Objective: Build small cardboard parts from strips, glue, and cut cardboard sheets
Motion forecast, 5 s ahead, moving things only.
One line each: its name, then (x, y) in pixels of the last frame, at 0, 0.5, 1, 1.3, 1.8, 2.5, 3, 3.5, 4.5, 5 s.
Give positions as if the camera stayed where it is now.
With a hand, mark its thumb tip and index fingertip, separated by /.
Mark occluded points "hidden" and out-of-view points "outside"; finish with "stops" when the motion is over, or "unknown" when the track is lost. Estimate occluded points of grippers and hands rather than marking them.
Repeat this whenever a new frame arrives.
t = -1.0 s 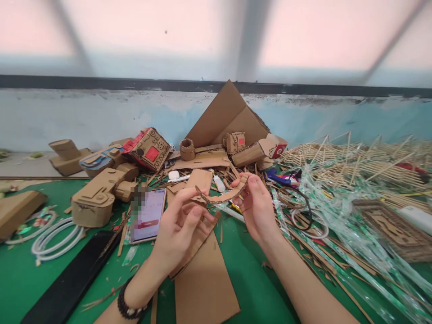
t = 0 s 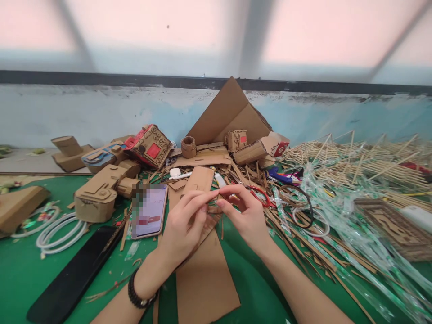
scored cardboard strip: (215, 208) (215, 212) (235, 195) (234, 197) (230, 203) (226, 204) (226, 204) (225, 203) (200, 201) (203, 202)
left hand: (204, 208)/(218, 195) (207, 212)/(220, 198) (211, 205)/(192, 174) (190, 190)/(166, 167) (184, 184)/(173, 171) (192, 190)/(180, 174) (194, 193)/(182, 173) (182, 189)/(172, 170) (208, 209)/(198, 190) (210, 210)/(205, 187)
right hand: (217, 202)/(218, 196) (217, 204)/(218, 202) (241, 182)/(243, 185) (238, 183)/(239, 187) (232, 187)/(232, 190) (226, 188)/(228, 194) (226, 188)/(227, 195) (225, 188)/(226, 194) (217, 198)/(215, 190) (211, 205)/(204, 189)

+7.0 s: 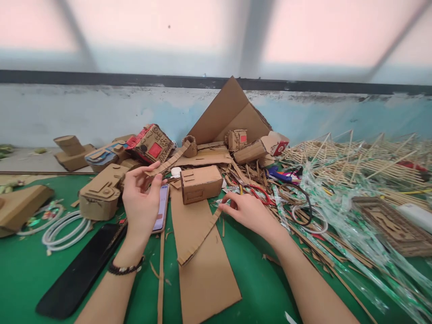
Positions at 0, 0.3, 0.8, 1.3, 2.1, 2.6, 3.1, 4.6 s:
scored cardboard strip: (169, 163) (176, 165) (183, 176) (158, 206) (166, 218) (168, 226) (172, 226) (216, 237)
scored cardboard strip: (202, 237) (198, 225) (224, 223) (216, 213) (212, 207) (209, 211) (205, 208) (211, 190)
left hand: (164, 175)/(155, 171) (166, 177)/(160, 171) (165, 174)/(156, 166) (147, 171)/(154, 163) (169, 179)/(177, 174) (179, 184)/(185, 184) (181, 184)/(184, 184) (210, 204)/(210, 185)
right hand: (221, 205)/(226, 208) (221, 197)/(225, 201) (237, 179)/(238, 184) (239, 178)/(239, 185) (233, 186)/(231, 186) (230, 191)/(228, 189) (223, 198)/(221, 192) (224, 193)/(212, 186)

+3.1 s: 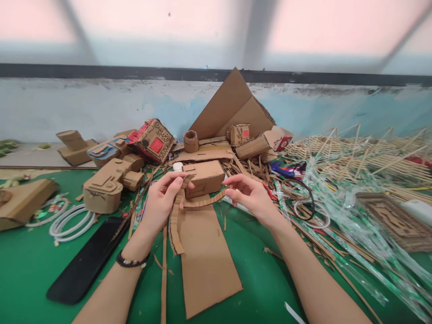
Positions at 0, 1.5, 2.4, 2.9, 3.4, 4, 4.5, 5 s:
scored cardboard strip: (174, 219) (218, 231) stops
scored cardboard strip: (207, 202) (213, 184) (210, 189) (205, 186) (206, 189) stops
left hand: (182, 178)/(186, 178) (212, 198)/(212, 179) (217, 203)/(211, 180) (210, 192)/(204, 177) (212, 194)/(207, 178) (203, 185)/(203, 179) (210, 195)/(206, 183) (207, 194)/(207, 190)
right hand: (225, 192)/(223, 186) (225, 187)/(214, 180) (221, 190)/(213, 179) (214, 198)/(212, 175) (215, 198)/(210, 178) (212, 201)/(208, 178) (215, 194)/(211, 185) (211, 195)/(209, 189)

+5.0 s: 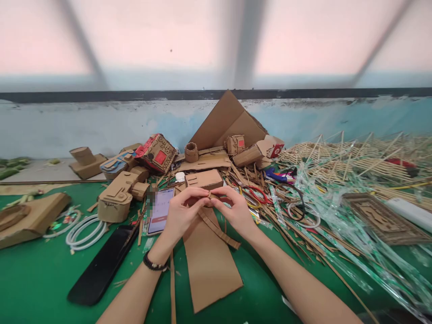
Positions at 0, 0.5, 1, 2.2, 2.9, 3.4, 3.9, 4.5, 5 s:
scored cardboard strip: (208, 197) (213, 199) (211, 200) (210, 213) (210, 216) (211, 215) (226, 194) (232, 191) (243, 194)
small cardboard box with raised details: (204, 181) (204, 181) (204, 181) (204, 181) (204, 181) (204, 181) (204, 186) (216, 182) (215, 197)
left hand: (208, 200)/(209, 197) (212, 203)/(213, 202) (210, 202)/(211, 202) (210, 205)/(214, 203) (211, 203)/(213, 203) (208, 199)/(206, 196) (196, 196)/(179, 173) (200, 193)/(199, 180) (196, 211)/(199, 173)
right hand: (212, 201)/(210, 196) (216, 201)/(216, 197) (215, 202)/(215, 198) (216, 203)/(211, 202) (216, 204)/(214, 206) (216, 205)/(216, 210) (226, 190)/(225, 193) (228, 190)/(226, 190) (235, 188)/(233, 194)

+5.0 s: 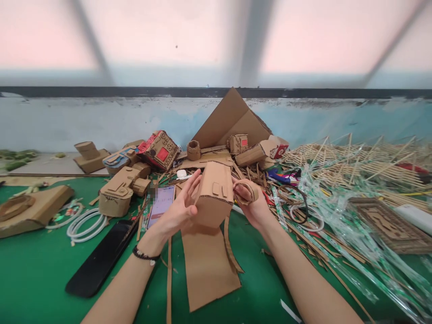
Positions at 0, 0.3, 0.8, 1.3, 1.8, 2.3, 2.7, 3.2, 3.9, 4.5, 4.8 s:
scored cardboard strip: (244, 192) (241, 187) (239, 187) (237, 187) (222, 197) (218, 195) (215, 199) (212, 200) (205, 213) (206, 197) (209, 181)
small cardboard box with raised details: (215, 193) (212, 196) (224, 206) (209, 185) (212, 188) (210, 191) (210, 191) (207, 184) (203, 185) (205, 190) (205, 190)
left hand: (194, 207)/(200, 170) (193, 186)/(206, 175) (211, 204)/(213, 184) (202, 190)/(193, 179) (212, 197)/(197, 181) (207, 197)/(200, 180) (210, 198)/(205, 188) (205, 195)/(202, 195) (200, 193)/(202, 191) (187, 183)/(190, 184) (185, 180)/(188, 185)

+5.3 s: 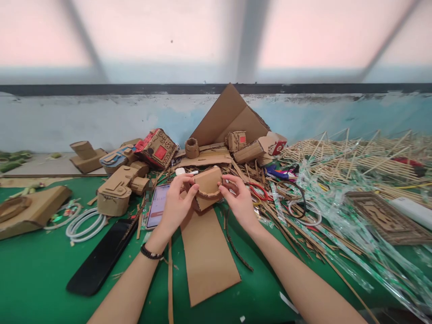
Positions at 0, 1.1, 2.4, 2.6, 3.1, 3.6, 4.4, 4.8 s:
small cardboard box with raised details: (207, 187) (207, 187) (207, 201) stops
left hand: (197, 185)/(194, 185) (208, 192)/(208, 189) (199, 190)/(200, 180) (208, 197)/(208, 184) (208, 199)/(205, 187) (208, 199)/(204, 188) (207, 198)/(205, 185) (207, 199)/(204, 183)
right hand: (221, 187)/(222, 180) (215, 194)/(208, 189) (213, 183)/(212, 188) (211, 184)/(211, 189) (212, 190)/(210, 189) (211, 196)/(211, 188) (209, 199)/(209, 188) (209, 199)/(206, 187)

